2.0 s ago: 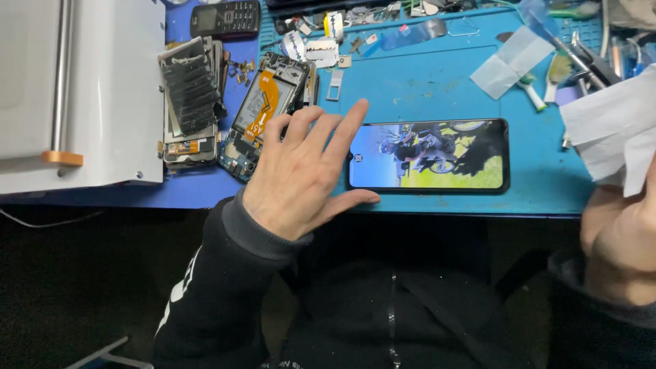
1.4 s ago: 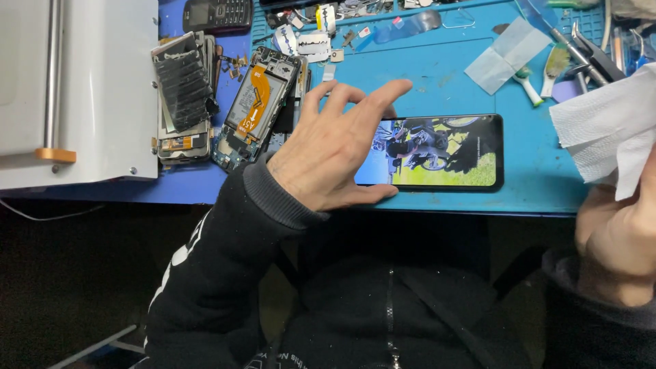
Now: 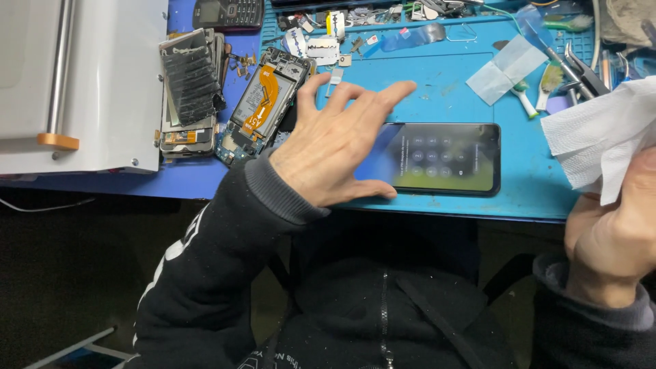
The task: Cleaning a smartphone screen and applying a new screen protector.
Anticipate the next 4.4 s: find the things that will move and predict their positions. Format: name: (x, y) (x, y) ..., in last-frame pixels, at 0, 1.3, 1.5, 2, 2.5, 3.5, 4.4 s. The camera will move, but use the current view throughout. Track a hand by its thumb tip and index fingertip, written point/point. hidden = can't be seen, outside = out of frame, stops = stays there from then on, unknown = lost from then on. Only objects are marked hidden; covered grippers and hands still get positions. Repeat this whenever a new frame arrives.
black smartphone: (420, 158) (431, 161) (436, 168) (421, 162) (406, 172) (413, 168) (414, 171)
white paper tissue: (601, 133) (608, 131) (604, 129) (589, 135) (488, 181) (440, 153) (382, 140)
left hand: (387, 196)/(406, 85) (391, 201)/(406, 123) (393, 182)/(393, 144) (379, 175)/(400, 163) (367, 204)/(382, 184) (358, 217)/(370, 204) (360, 228)/(374, 212)
right hand: (646, 153)/(623, 118) (647, 151)/(616, 135) (643, 148)/(623, 118) (631, 158)/(617, 107) (523, 217)/(482, 177) (402, 217)/(421, 155) (374, 184)/(372, 146)

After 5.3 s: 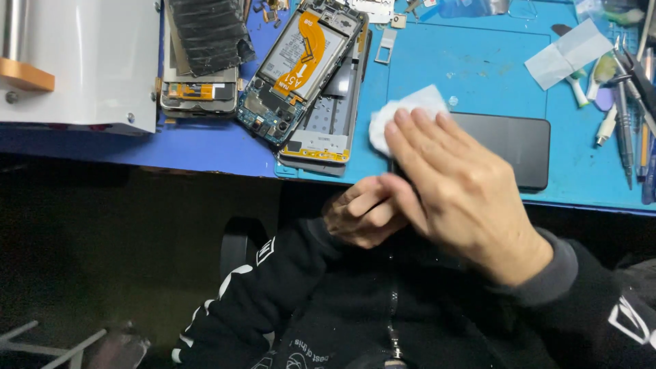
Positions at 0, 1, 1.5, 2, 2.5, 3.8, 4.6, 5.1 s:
black smartphone: (472, 150) (472, 153) (472, 153) (472, 153) (472, 153) (493, 149) (502, 134) (481, 148)
white paper tissue: (408, 120) (417, 143) (413, 153) (545, 205) (467, 176) outside outside (588, 173)
left hand: (399, 208)/(412, 198) (401, 214)/(404, 221) (399, 212)/(404, 222) (398, 232)/(392, 255) (398, 193)/(389, 191) (490, 186)/(528, 93) (531, 152)/(560, 129) (494, 187)/(501, 135)
right hand: (387, 174)/(393, 124) (405, 187)/(400, 150) (405, 199)/(398, 164) (572, 222)/(573, 198) (460, 202)/(443, 177) outside outside (599, 202)/(589, 172)

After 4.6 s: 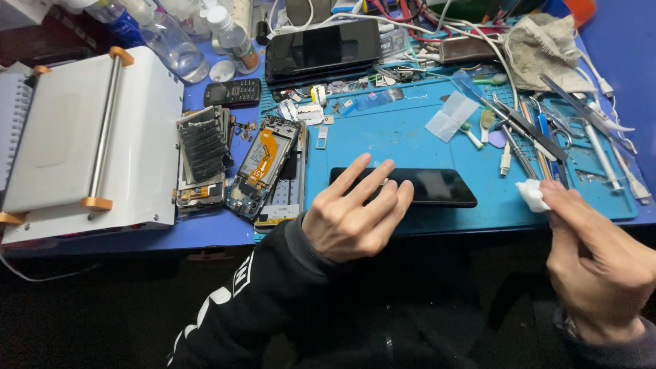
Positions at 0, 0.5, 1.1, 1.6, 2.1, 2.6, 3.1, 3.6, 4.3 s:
black smartphone: (404, 188) (400, 199) (397, 200) (393, 200) (388, 203) (390, 203) (391, 207) (392, 205) (386, 206)
white paper tissue: (533, 195) (459, 206) (451, 211) (402, 186) (431, 190) (429, 180) (368, 183) (358, 186) (442, 201)
left hand: (393, 203)/(403, 184) (392, 232)/(378, 194) (376, 233)/(330, 154) (368, 230)/(330, 159) (346, 237)/(317, 162) (352, 240)/(322, 161) (358, 242)/(316, 158) (351, 255)/(314, 179) (356, 255)/(313, 177)
right hand: (556, 197)/(553, 189) (478, 228)/(454, 206) (421, 267)/(436, 209) (378, 256)/(389, 196) (401, 255)/(410, 200) (392, 228)/(415, 178) (350, 224)/(366, 178) (338, 239)/(351, 188) (418, 256)/(429, 205)

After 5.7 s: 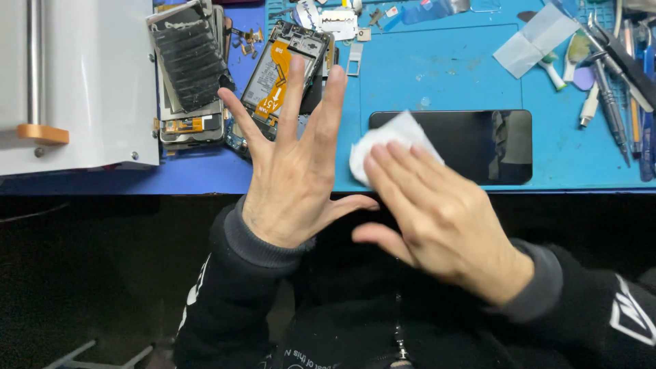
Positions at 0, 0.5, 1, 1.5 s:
black smartphone: (451, 148) (446, 140) (452, 143) (462, 139)
white paper tissue: (393, 149) (517, 152) (513, 153) (542, 155)
left hand: (379, 200)/(336, 79) (400, 199)/(376, 86) (400, 183)/(378, 86) (413, 181)/(387, 89)
right hand: (358, 225)/(376, 152) (466, 223)/(484, 158) (467, 200)/(496, 144) (527, 191)/(526, 162)

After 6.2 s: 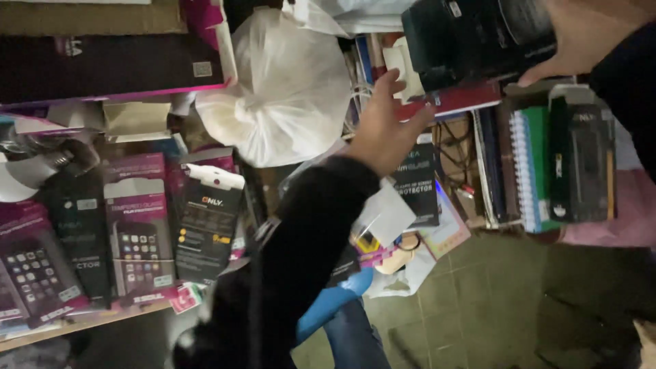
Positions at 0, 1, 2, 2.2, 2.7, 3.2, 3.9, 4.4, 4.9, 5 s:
black box of screen protectors: (480, 39) (641, 305) outside outside (625, 320) (561, 149) hidden hidden hidden hidden
white and orange screen protector package: hidden hidden hidden hidden (575, 206) (269, 109) (165, 216) (6, 168) outside outside
left hand: (428, 112)/(393, 69) (556, 284)/(601, 283) (536, 345)/(529, 333) (534, 352)/(527, 336) (567, 154)/(556, 145) (192, 122)/(202, 126) (132, 233)/(120, 218) outside outside outside
right hand: (532, 80)/outside (586, 342)/outside outside outside (568, 344)/outside (457, 224)/(486, 203) (170, 240)/(151, 192) (40, 188)/outside outside outside

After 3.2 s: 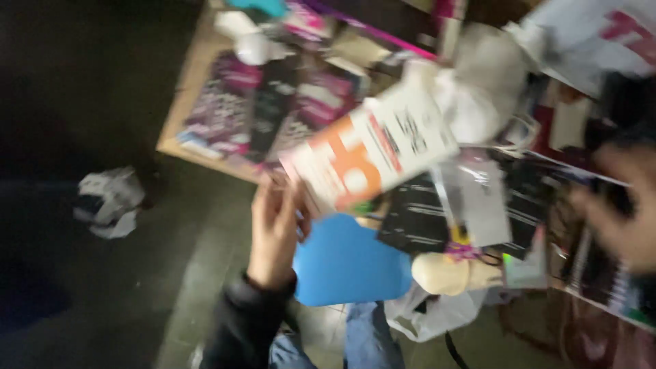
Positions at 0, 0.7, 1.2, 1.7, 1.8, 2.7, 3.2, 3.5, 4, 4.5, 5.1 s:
white and orange screen protector package: (367, 149) (244, 291) (100, 284) outside outside outside outside outside outside outside outside
left hand: (301, 181)/(307, 182) (217, 318)/(200, 307) (62, 350)/(21, 350) outside outside outside outside unknown
right hand: (551, 204)/(571, 177) (254, 314)/(226, 270) (132, 295)/(55, 281) outside outside outside outside outside outside outside outside

